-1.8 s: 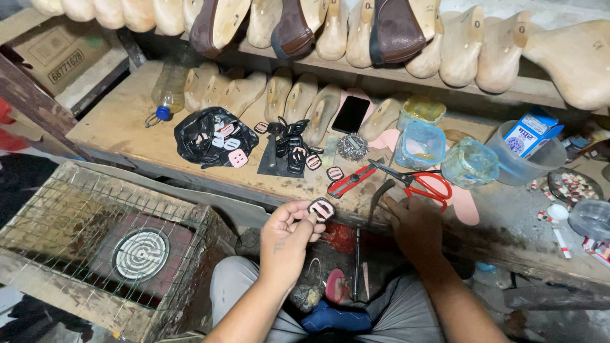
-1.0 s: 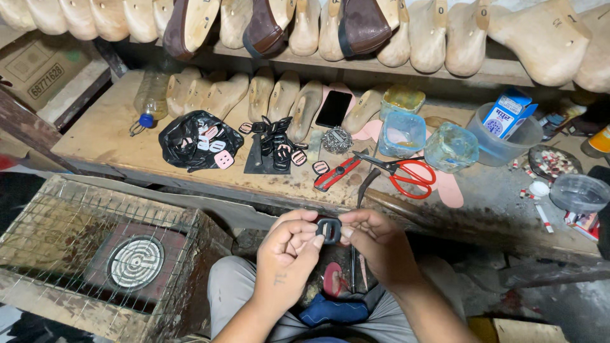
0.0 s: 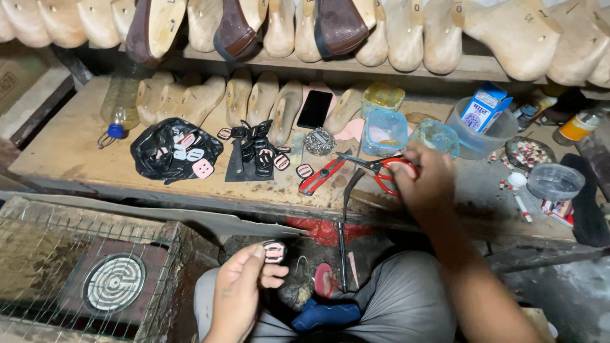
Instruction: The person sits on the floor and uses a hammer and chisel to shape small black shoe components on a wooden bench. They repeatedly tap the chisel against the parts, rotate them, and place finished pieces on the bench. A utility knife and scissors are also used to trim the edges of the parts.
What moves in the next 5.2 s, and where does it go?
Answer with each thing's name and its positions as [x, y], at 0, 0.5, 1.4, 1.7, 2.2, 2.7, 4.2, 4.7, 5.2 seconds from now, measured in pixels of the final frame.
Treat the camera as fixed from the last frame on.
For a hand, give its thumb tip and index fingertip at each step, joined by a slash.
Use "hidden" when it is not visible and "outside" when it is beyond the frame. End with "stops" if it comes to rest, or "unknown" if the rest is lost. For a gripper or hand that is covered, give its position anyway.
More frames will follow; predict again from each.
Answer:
black leather-covered buckle with pink back: [274, 252] [265, 256] [262, 238] [273, 238] [295, 239] [299, 241] [311, 275] [311, 255] [317, 257]
left hand: [260, 251]/[275, 247] [257, 257]/[267, 251] [258, 246]/[258, 228] [269, 247]/[267, 230] [293, 255]/[285, 229] [295, 257]/[291, 230] [301, 268]/[316, 260] [299, 261]/[301, 246] [302, 266]/[305, 249]
right hand: [396, 166]/[409, 147] [404, 156]/[421, 123] [412, 158]/[426, 131] [427, 153]/[434, 135] [367, 233]/[370, 203] [335, 266]/[330, 233] [329, 308]/[313, 298] [343, 281]/[340, 276] [340, 275]/[340, 249]

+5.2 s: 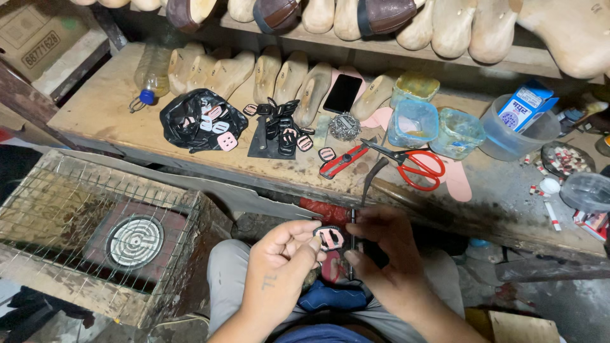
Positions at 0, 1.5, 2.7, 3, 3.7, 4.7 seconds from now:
black leather-covered buckle with pink back: [330, 238] [323, 250] [321, 258] [321, 253] [321, 251] [322, 256]
left hand: [315, 245]/[319, 229] [320, 246]/[325, 232] [318, 250]/[323, 248] [308, 246]/[324, 252] [308, 242]/[327, 248] [312, 250]/[329, 252]
right hand: [352, 258]/[355, 233] [337, 259]/[333, 242] [331, 260]/[332, 244] [332, 257]/[337, 242] stops

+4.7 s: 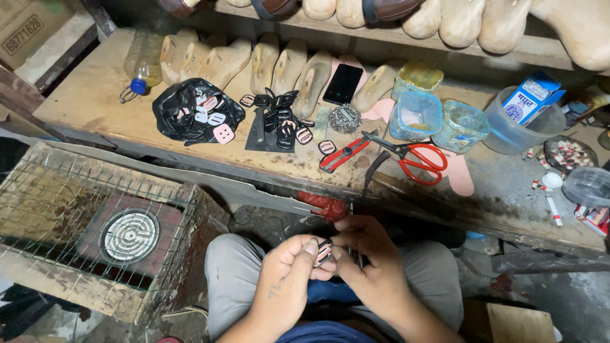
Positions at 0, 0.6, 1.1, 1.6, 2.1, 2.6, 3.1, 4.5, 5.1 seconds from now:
black leather-covered buckle with pink back: [322, 252] [317, 253] [319, 257] [315, 249] [314, 242] [327, 202] [335, 188] [319, 217] [329, 229]
cobbler's hammer with wooden handle: [390, 181] [390, 181] [390, 181] [390, 181] [390, 181] [387, 184] [364, 188] [390, 182] [393, 183]
left hand: [312, 246]/[330, 248] [325, 255]/[327, 259] [328, 262]/[328, 260] [323, 251]/[328, 252] [317, 243]/[324, 244] [328, 202]/[329, 199] [334, 185]/[332, 178] [315, 222]/[312, 208] [314, 226]/[318, 220]
right hand: [335, 253]/[336, 242] [335, 258]/[333, 245] [335, 258]/[338, 248] [337, 254]/[334, 248] [356, 224]/[359, 206] [394, 202]/[402, 188] [371, 210]/[369, 182] [394, 200]/[391, 190] [343, 231]/[337, 234]

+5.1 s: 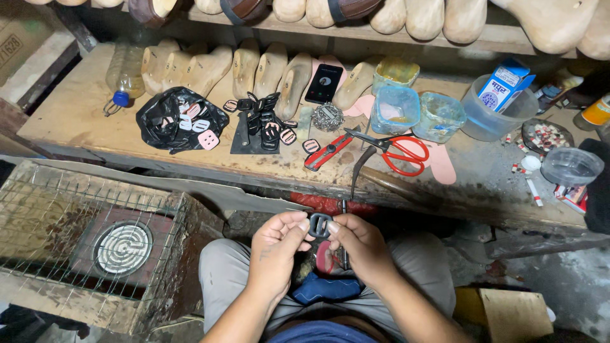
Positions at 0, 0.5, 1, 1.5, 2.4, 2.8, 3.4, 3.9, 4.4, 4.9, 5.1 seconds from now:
black leather-covered buckle with pink back: [319, 226] [328, 230] [294, 202] [248, 117] hidden hidden hidden hidden hidden hidden hidden
black leather-covered buckle with pink back: [311, 146] [311, 146] [311, 146] [311, 146] [312, 148] [302, 148] [295, 198] [308, 213] [306, 219] stops
cobbler's hammer with wooden handle: [378, 177] [378, 177] [371, 172] [370, 169] [368, 165] [368, 166] [367, 169] [377, 175] stops
left hand: [303, 224]/[308, 218] [316, 231]/[323, 228] [287, 203]/[287, 198] [251, 121]/[246, 115] [299, 155]/[317, 147] [294, 148]/[297, 140] [289, 197]/[290, 190] [298, 226]/[295, 200] [294, 226]/[296, 214] stops
right hand: [334, 228]/[328, 231] [338, 228]/[335, 233] [381, 170]/[385, 167] [378, 171]/[386, 174] [374, 173]/[384, 178] [374, 170]/[381, 170] [371, 173]/[373, 164] [328, 218]/[328, 210] [325, 230]/[327, 210] [318, 239]/[309, 221] [321, 237]/[312, 222]

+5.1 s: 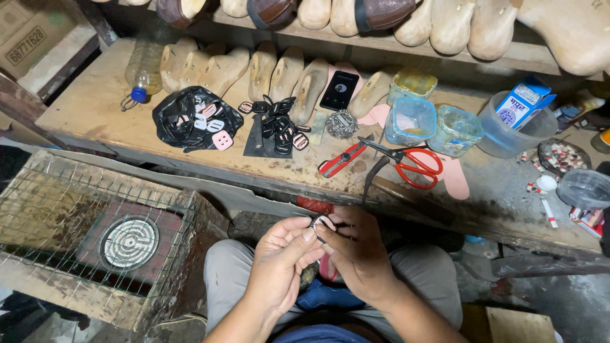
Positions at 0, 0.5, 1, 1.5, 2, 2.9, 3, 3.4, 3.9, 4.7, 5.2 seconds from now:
black leather-covered buckle with pink back: [322, 227] [324, 229] [318, 232] [319, 234] [323, 240] [318, 233] [311, 231] [292, 226] [287, 213] [309, 222] [305, 226]
cobbler's hammer with wooden handle: [389, 186] [389, 186] [389, 186] [389, 186] [389, 186] [389, 186] [389, 186] [389, 186] [373, 196] [336, 265] [346, 261]
left hand: [307, 233]/[308, 223] [308, 232]/[310, 222] [310, 239]/[309, 225] [313, 241]/[310, 230] [313, 248]/[314, 237] [308, 238]/[314, 229] [301, 236]/[306, 227] [283, 232]/[285, 221] [279, 220]/[279, 210] [298, 229]/[301, 219] [295, 230]/[299, 211]
right hand: [330, 245]/[322, 230] [339, 233]/[336, 221] [335, 237]/[327, 228] [329, 239]/[328, 228] [338, 233]/[331, 236] [338, 236]/[332, 225] [351, 221]/[349, 213] [408, 174]/[414, 168] [376, 210]/[380, 196] [321, 269]/[328, 259] [333, 262]/[330, 254]

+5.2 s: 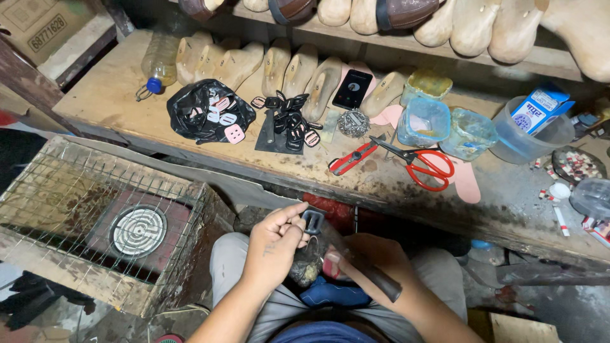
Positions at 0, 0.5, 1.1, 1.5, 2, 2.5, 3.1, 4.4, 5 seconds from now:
black leather-covered buckle with pink back: [313, 222] [315, 231] [317, 236] [316, 232] [316, 236] [312, 233] [323, 228] [320, 240] [318, 245]
cobbler's hammer with wooden handle: [356, 257] [359, 255] [353, 263] [343, 274] [343, 269] [387, 237] [383, 245] [363, 246] [359, 258]
left hand: [302, 226]/[307, 207] [303, 240]/[318, 224] [309, 243]/[322, 230] [306, 234]/[310, 224] [309, 238]/[317, 227] [306, 237]/[311, 225] [310, 238]/[315, 227] [311, 242]/[321, 226] [310, 242]/[312, 229]
right hand: [339, 260]/[336, 251] [337, 261]/[338, 263] [333, 262]/[336, 264] [328, 272]/[327, 262] [324, 268]/[334, 261] [362, 231]/[357, 228] [347, 231]/[344, 217] [336, 243]/[333, 231] [330, 251]/[328, 241]

